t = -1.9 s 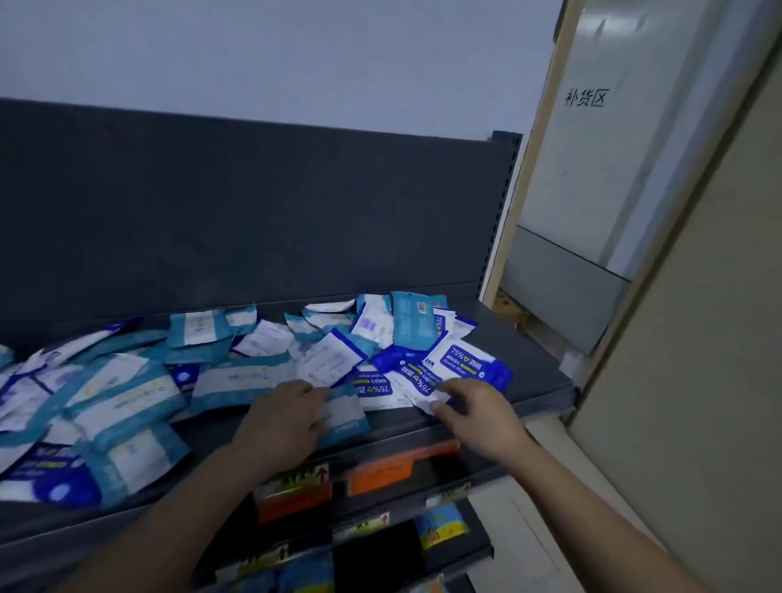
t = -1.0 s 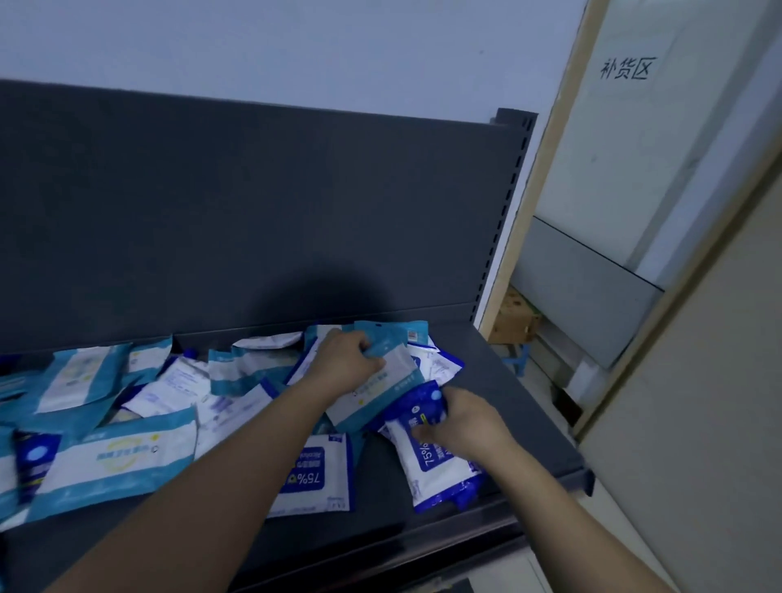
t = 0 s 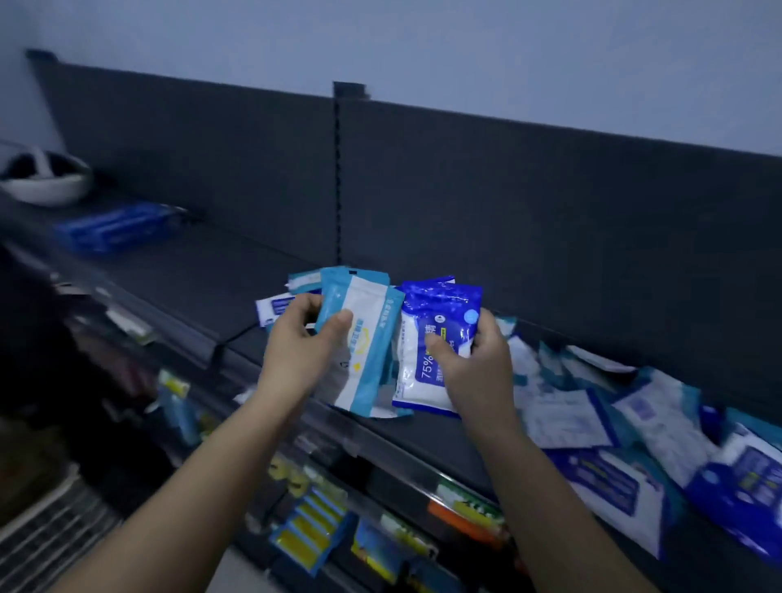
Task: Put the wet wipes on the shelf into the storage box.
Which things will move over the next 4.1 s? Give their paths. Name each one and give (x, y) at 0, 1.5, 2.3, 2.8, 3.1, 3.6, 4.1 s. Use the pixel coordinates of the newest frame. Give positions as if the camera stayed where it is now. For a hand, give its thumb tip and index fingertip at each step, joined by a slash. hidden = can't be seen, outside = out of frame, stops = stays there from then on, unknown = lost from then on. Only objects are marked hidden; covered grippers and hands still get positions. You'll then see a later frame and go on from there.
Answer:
teal and white wet wipe packs: (358, 342) outside outside outside stops
blue alcohol wipe packs: (435, 348) outside outside outside stops
left hand: (349, 307)/(341, 308) outside outside outside outside (144, 314)/(160, 300) (276, 346)/(307, 327)
right hand: (427, 336)/(441, 322) outside outside outside (13, 335)/(36, 306) (207, 344)/(236, 315) (343, 377)/(369, 345)

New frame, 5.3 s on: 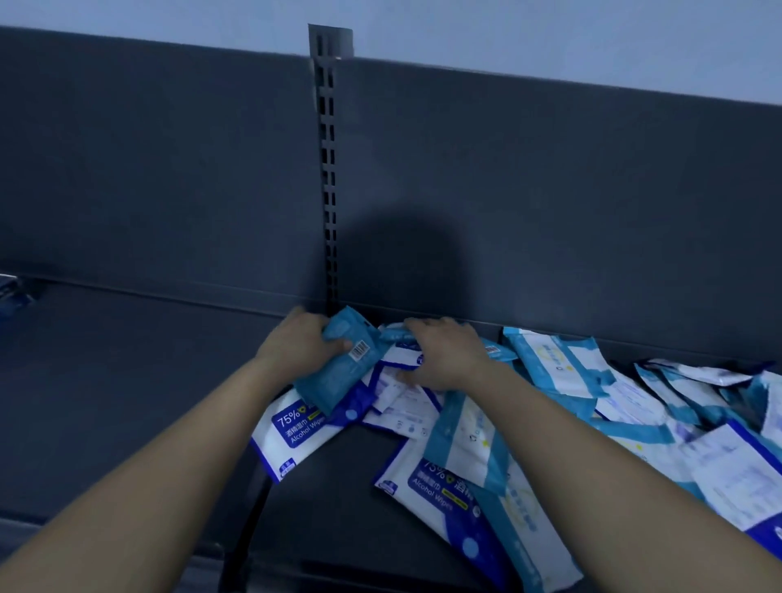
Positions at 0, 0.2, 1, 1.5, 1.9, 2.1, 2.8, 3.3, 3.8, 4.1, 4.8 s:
teal wet wipe pack with barcode: (342, 357) (334, 352) outside hidden hidden hidden hidden hidden hidden hidden hidden
teal and blue-white wipe packs: (401, 342) (397, 332) outside hidden hidden hidden hidden hidden hidden hidden hidden
left hand: (352, 339)/(331, 341) (342, 330)/(331, 331) outside unknown
right hand: (392, 373)/(404, 320) (406, 343)/(401, 313) (40, 531)/(32, 483) unknown

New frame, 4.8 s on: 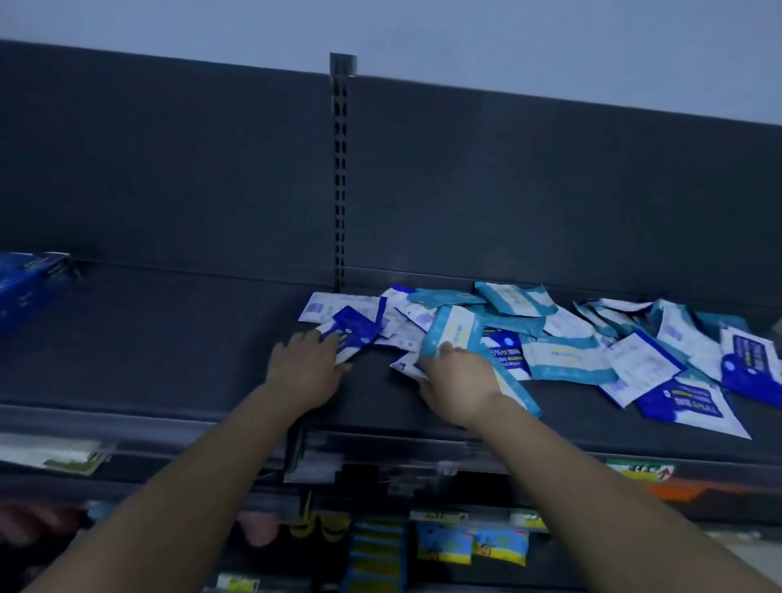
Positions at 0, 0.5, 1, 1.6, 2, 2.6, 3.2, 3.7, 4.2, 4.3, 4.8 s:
blue and white alcohol wipe packs: (346, 330) (350, 309) (330, 329) (260, 357) outside hidden hidden outside hidden hidden hidden
white and teal wipe packs: (422, 342) (388, 286) (378, 298) (299, 309) (42, 438) hidden hidden outside outside stops
left hand: (350, 359)/(336, 329) (353, 304)/(339, 299) (345, 326)/(320, 304) (262, 342)/(242, 336) outside unknown
right hand: (425, 377)/(429, 366) (414, 292)/(410, 286) (375, 310)/(380, 302) (315, 323)/(316, 316) (83, 441)/(81, 426) unknown

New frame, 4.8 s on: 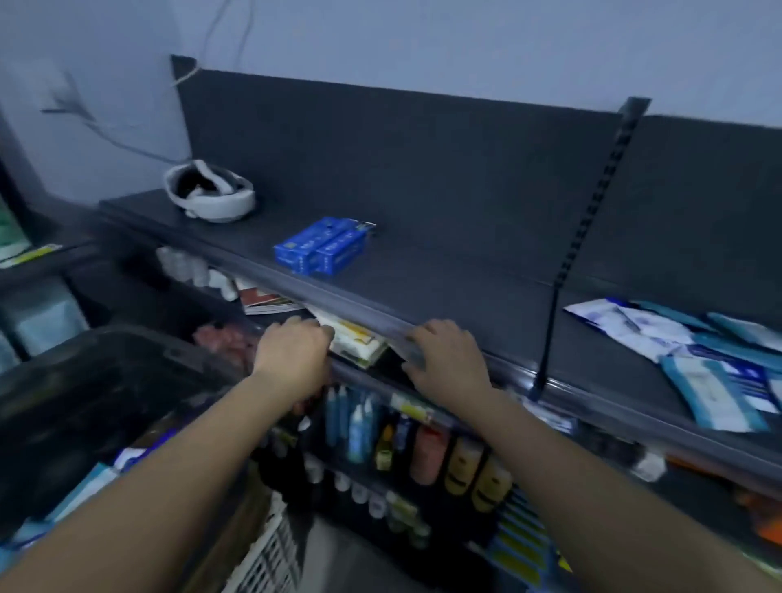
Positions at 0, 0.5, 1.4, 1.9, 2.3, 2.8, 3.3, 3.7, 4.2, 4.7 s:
blue and white alcohol wipe packs: (605, 318) (605, 318) (616, 311) (626, 315) (576, 294) (401, 333) (41, 437) outside outside hidden
blue and teal wipe packs: (660, 328) (660, 328) (649, 317) (651, 289) (649, 274) (476, 308) (126, 390) (26, 491) (84, 514) (100, 503)
left hand: (329, 349)/(329, 334) (569, 338)/(556, 325) (638, 338)/(617, 307) (603, 316)/(611, 312) (550, 296)/(573, 298) (375, 348)/(389, 341) outside outside outside (86, 430)/(86, 402)
right hand: (399, 355)/(402, 328) (631, 355)/(637, 335) (641, 332)/(643, 311) (664, 295)/(655, 288) (659, 284)/(653, 271) (468, 315)/(455, 303) (139, 388)/(133, 375) (26, 464)/(15, 454) (73, 516)/(55, 477) (163, 404)/(162, 362)

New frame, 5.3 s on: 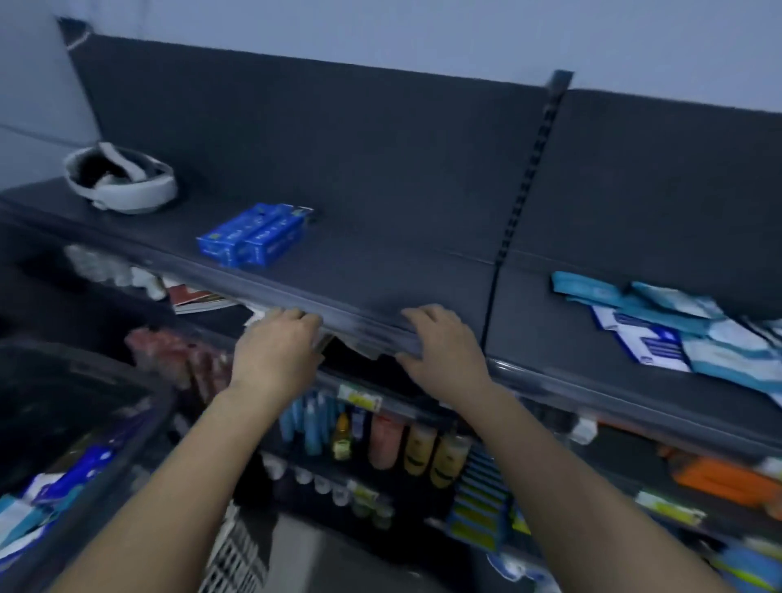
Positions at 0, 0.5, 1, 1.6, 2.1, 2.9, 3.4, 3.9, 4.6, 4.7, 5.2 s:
blue-white and teal wipe packs: hidden (631, 314) (631, 314) (621, 312) (638, 288) (481, 336) outside outside outside outside outside
teal and white wet wipe packs: (672, 300) (672, 300) (672, 300) (648, 296) (675, 266) (489, 317) (94, 456) outside outside outside outside
left hand: (317, 348)/(317, 319) (552, 330)/(543, 301) (633, 324)/(610, 288) (632, 318)/(619, 290) (602, 295)/(590, 286) (445, 354)/(452, 344) (32, 529)/(41, 512) outside outside outside outside
right hand: (395, 348)/(401, 305) (616, 349)/(623, 315) (661, 329)/(676, 299) (650, 313)/(651, 290) (677, 291)/(675, 259) (488, 328)/(477, 296) (116, 462)/(102, 416) outside (28, 553)/(1, 541) (30, 554)/(5, 542) (21, 505)/(7, 487)

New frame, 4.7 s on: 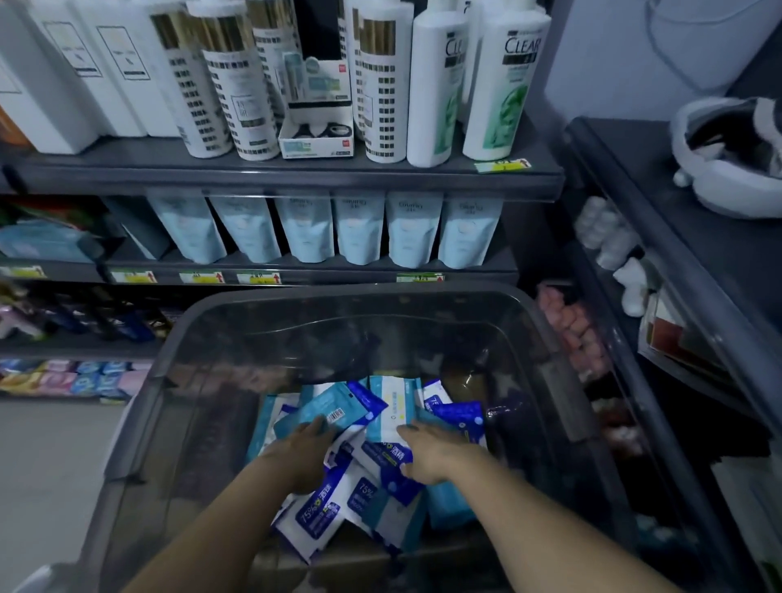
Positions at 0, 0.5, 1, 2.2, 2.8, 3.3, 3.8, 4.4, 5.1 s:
blue-white and teal wipe packs: (332, 413) (324, 448) (309, 515) hidden hidden hidden hidden hidden hidden
left hand: (320, 469)/(340, 418) (358, 421)/(368, 410) (599, 561)/(617, 529) unknown
right hand: (404, 464)/(400, 425) (433, 453)/(436, 420) outside unknown

